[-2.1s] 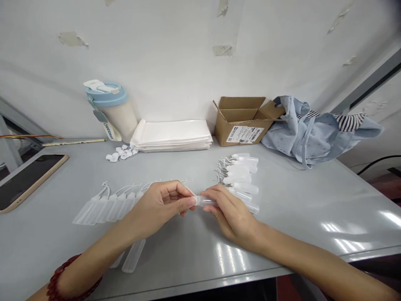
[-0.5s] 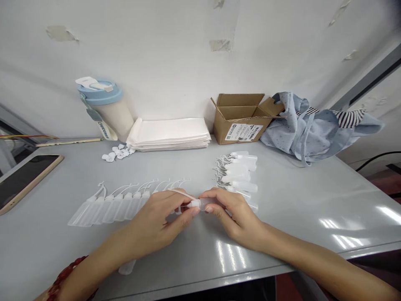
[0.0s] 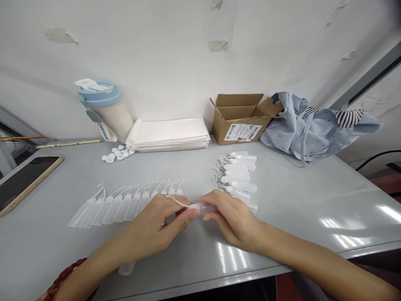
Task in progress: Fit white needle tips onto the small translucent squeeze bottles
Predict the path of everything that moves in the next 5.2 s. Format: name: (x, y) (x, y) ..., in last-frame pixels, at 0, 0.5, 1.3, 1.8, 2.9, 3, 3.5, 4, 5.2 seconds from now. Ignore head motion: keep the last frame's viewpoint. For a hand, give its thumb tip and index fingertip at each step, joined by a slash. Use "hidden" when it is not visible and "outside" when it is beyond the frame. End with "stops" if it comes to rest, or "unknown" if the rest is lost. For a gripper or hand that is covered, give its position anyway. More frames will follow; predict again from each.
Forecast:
small translucent squeeze bottle: (203, 208) (202, 210) (205, 212) (205, 212) (243, 157) (243, 157) (248, 162) stops
small translucent squeeze bottle: hidden hidden hidden hidden (180, 201) (180, 201) (180, 201) (188, 201) (203, 196)
white needle tip: hidden hidden hidden hidden hidden hidden (139, 155) (168, 176) (186, 194)
left hand: (197, 208)/(180, 230) (196, 215)/(194, 227) (197, 209)/(191, 228) (197, 214)/(192, 222) unknown
right hand: (207, 214)/(198, 204) (205, 212)/(200, 219) (204, 219)/(197, 215) (203, 211)/(206, 227) (249, 156)/(246, 159) (249, 155)/(246, 159) (202, 213)/(190, 198) (190, 234)/(181, 214) (202, 204)/(201, 198)

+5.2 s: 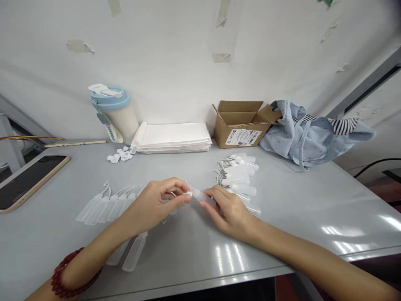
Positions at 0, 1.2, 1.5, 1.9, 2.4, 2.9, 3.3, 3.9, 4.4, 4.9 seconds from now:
small translucent squeeze bottle: (204, 198) (205, 200) (203, 203) (202, 207) (204, 204) (204, 204) (203, 205) (206, 193) (213, 189) (191, 214)
white needle tip: (189, 194) (191, 198) (192, 203) (190, 207) (192, 204) (192, 205) (192, 205) (196, 193) (206, 182) (184, 202)
left hand: (191, 195)/(190, 198) (195, 203)/(197, 205) (196, 200)/(197, 211) (198, 210)/(193, 216) (196, 208)/(186, 227) (196, 208)/(191, 224) (198, 207)/(189, 222) (185, 189)/(184, 170) (126, 155)/(129, 155) (135, 160)/(138, 160)
right hand: (204, 204)/(202, 199) (208, 204)/(201, 199) (206, 209)/(200, 201) (207, 209)/(200, 203) (208, 207)/(200, 201) (208, 206)/(199, 201) (209, 204)/(200, 206) (213, 193)/(206, 191) (216, 184)/(213, 181) (204, 210)/(199, 209)

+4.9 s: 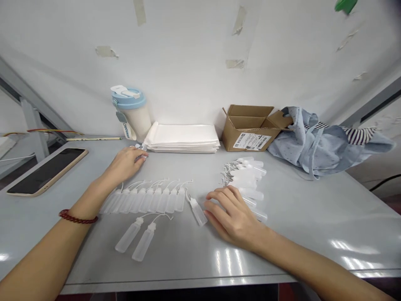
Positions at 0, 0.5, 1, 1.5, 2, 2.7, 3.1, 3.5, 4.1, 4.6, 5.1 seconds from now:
small translucent squeeze bottle: (198, 212) (211, 195) (221, 187) stops
small translucent squeeze bottle: (144, 243) (144, 243) (144, 243) (144, 243) (144, 243) (176, 261) (204, 220) (207, 212) (208, 200) stops
white needle tip: (192, 201) (208, 186) (221, 181) stops
white needle tip: hidden hidden hidden hidden (159, 163) (170, 166) (177, 173) (185, 183) (188, 188) (195, 195) (196, 193)
left hand: (146, 157)/(148, 157) (146, 161)/(150, 163) (146, 161)/(150, 164) (149, 163)/(153, 165) (161, 164)/(162, 159) (171, 168)/(173, 166) (179, 174)/(179, 173) (187, 185)/(188, 184) (192, 191)/(194, 190) (198, 198)/(201, 198) (199, 194)/(203, 194)
right hand: (210, 209)/(206, 209) (201, 215)/(204, 206) (210, 201)/(217, 199) (209, 205)/(213, 201) (190, 232)/(183, 224) (174, 259)/(180, 263) (201, 220)/(199, 214) (202, 215)/(214, 219) (203, 206)/(209, 204) (205, 204)/(209, 196) (207, 207)/(204, 197)

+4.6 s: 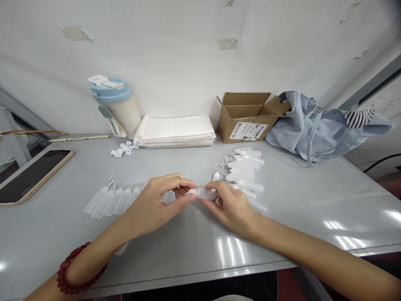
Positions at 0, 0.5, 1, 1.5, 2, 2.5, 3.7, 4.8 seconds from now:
left hand: (195, 194)/(198, 193) (195, 190)/(200, 190) (196, 190)/(199, 194) (193, 195)/(199, 193) (191, 191)/(185, 194) (195, 188)/(196, 196) (197, 193)/(198, 199) (199, 198)/(196, 207)
right hand: (203, 199)/(207, 191) (205, 202)/(201, 193) (211, 199)/(200, 199) (203, 202)/(204, 196) (205, 196)/(208, 187) (208, 198)/(207, 197) (206, 200)/(211, 200) (204, 193)/(208, 195)

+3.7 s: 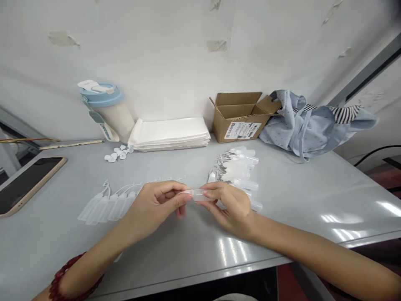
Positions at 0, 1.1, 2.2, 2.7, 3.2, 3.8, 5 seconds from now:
small translucent squeeze bottle: (201, 195) (203, 195) (201, 195) (219, 180) (218, 183) (218, 184) (213, 188)
small translucent squeeze bottle: (118, 258) (118, 258) (118, 258) (118, 258) (118, 258) (118, 258) (109, 249)
white needle tip: (188, 194) (189, 195) (190, 195) hidden hidden hidden (217, 179)
white needle tip: hidden hidden hidden hidden hidden (124, 161) (132, 158)
left hand: (192, 195)/(193, 200) (193, 199)/(192, 209) (191, 200)/(191, 198) (144, 155)/(141, 150) (115, 155)/(119, 154) (122, 163)/(127, 157) (134, 160)/(132, 159)
right hand: (201, 201)/(206, 201) (198, 194)/(203, 196) (199, 191)/(206, 194) (217, 178)/(220, 183) (219, 182)/(219, 189) (213, 187)/(217, 198) (100, 266)/(119, 248)

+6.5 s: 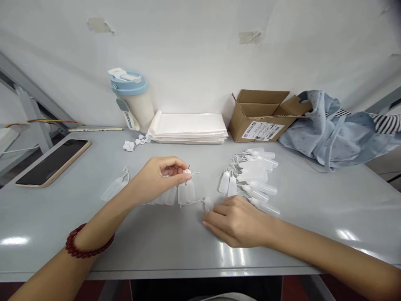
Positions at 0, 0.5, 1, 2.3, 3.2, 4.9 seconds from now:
small translucent squeeze bottle: (209, 210) (211, 207) (210, 206) (213, 195) (216, 196) (220, 198)
white needle tip: (187, 171) (203, 189) (200, 186) (203, 185) (206, 190) (209, 197)
left hand: (192, 173)/(188, 175) (206, 193)/(201, 193) (204, 190)/(198, 192) (208, 183)/(205, 190) (207, 193)/(212, 192) (213, 201)/(211, 211)
right hand: (206, 222)/(215, 225) (209, 217)/(207, 197) (208, 217)/(208, 205) (217, 201)/(209, 189) (215, 197)/(209, 194) (220, 187)/(226, 207)

